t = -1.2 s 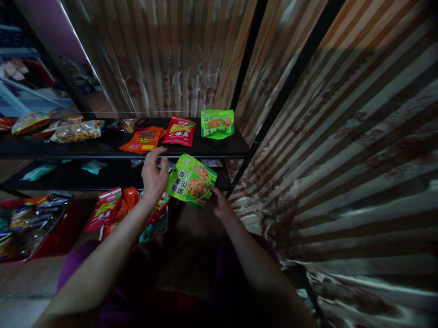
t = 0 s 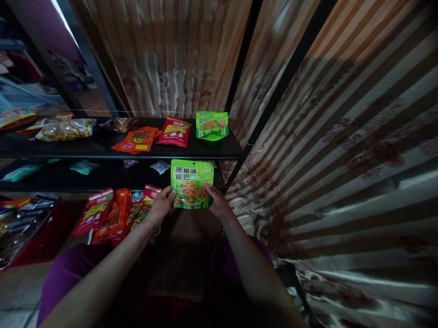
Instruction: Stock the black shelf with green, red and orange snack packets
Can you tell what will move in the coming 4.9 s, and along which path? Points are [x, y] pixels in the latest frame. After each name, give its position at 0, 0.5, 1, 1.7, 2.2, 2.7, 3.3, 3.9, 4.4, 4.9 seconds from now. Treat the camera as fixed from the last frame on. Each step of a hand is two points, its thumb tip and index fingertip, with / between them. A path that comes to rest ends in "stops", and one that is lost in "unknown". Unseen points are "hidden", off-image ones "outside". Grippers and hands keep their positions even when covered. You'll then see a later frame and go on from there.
green snack packet: [192, 184] [192, 186] [193, 185] [195, 183] [194, 186] [190, 188] [190, 188] [194, 187] [194, 189] [181, 190]
left hand: [180, 191]/[180, 191] [180, 180]/[179, 181] [178, 179]/[179, 182] [181, 196]/[183, 196] [178, 203]/[180, 200] [178, 208]/[179, 205] [177, 205]/[176, 203] [183, 199]/[181, 185] [193, 195]/[192, 188] [172, 191]/[184, 188]
right hand: [206, 186]/[201, 185] [207, 186]/[201, 185] [209, 183]/[203, 183] [211, 182]/[204, 180] [212, 196]/[207, 182] [206, 189]/[202, 180] [203, 189]/[200, 188] [208, 188]/[203, 186] [214, 189]/[197, 187] [203, 193]/[202, 189]

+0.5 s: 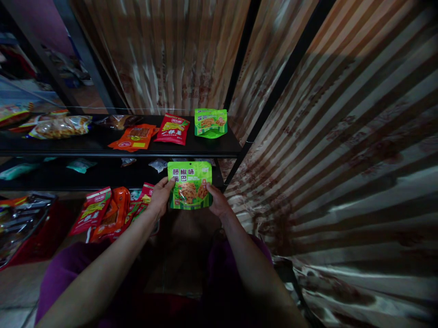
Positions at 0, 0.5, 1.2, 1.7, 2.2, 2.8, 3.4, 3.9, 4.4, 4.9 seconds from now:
green snack packet: [190, 185] [192, 183] [193, 182] [192, 185] [188, 187] [188, 187] [192, 186] [192, 188] [179, 189] [188, 185]
left hand: [178, 179]/[177, 179] [177, 178]/[177, 180] [179, 195]/[181, 194] [177, 201]/[178, 198] [176, 207]/[178, 203] [176, 204]/[175, 202] [181, 197]/[179, 183] [192, 193]/[191, 186] [170, 189]/[183, 187] [166, 188]/[170, 191]
right hand: [205, 184]/[200, 184] [207, 181]/[202, 181] [209, 180]/[203, 178] [211, 194]/[206, 180] [205, 187]/[201, 179] [202, 188]/[199, 187] [207, 186]/[202, 184] [212, 188]/[196, 185] [202, 191]/[201, 187] [205, 188]/[203, 187]

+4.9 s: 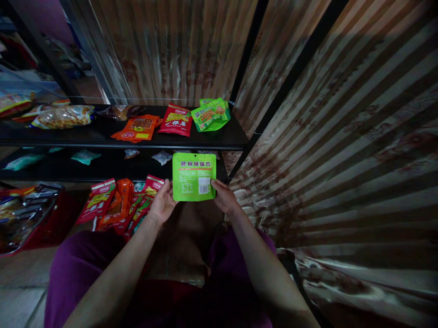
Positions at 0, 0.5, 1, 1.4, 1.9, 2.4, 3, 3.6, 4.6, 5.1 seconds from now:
green snack packet: [194, 177] [190, 184] [192, 181] [187, 183] [187, 179] [184, 180] [181, 178] [199, 174] [193, 177] [191, 185]
left hand: [170, 180]/[175, 183] [170, 176]/[169, 176] [178, 194]/[174, 194] [173, 196]/[168, 195] [174, 193]/[170, 193] [176, 195]/[174, 191] [180, 194]/[174, 191] [207, 199]/[204, 194] [179, 191]/[178, 188] [179, 198]/[177, 196]
right hand: [211, 181]/[208, 180] [207, 184]/[205, 183] [209, 181]/[205, 181] [206, 184]/[203, 182] [206, 196]/[203, 176] [206, 192]/[205, 174] [202, 192]/[199, 185] [196, 210]/[198, 180] [214, 188]/[207, 185] [209, 196]/[205, 192]

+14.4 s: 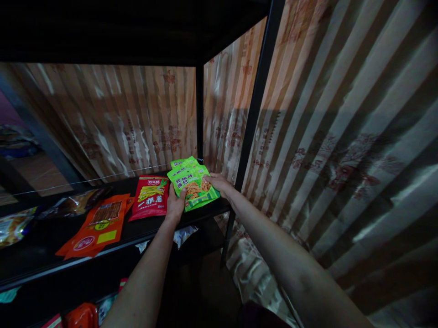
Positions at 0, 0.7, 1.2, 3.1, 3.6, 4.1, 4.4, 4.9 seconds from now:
green snack packet: [196, 190] [196, 190] [197, 189] [196, 184] [196, 185] [195, 179] stops
green snack packet: [188, 173] [188, 174] [188, 172] [192, 169] [192, 169] [191, 154] [189, 153] [192, 163]
green snack packet: [183, 163] [183, 163] [183, 163] [189, 162] [190, 161] [190, 143] [187, 143] [192, 158]
left hand: [184, 188]/[174, 182] [184, 187]/[175, 181] [180, 187]/[176, 183] [185, 180]/[177, 173] [187, 182]/[184, 179] [187, 179]/[181, 169] [186, 179]/[180, 171] [187, 179]/[182, 173]

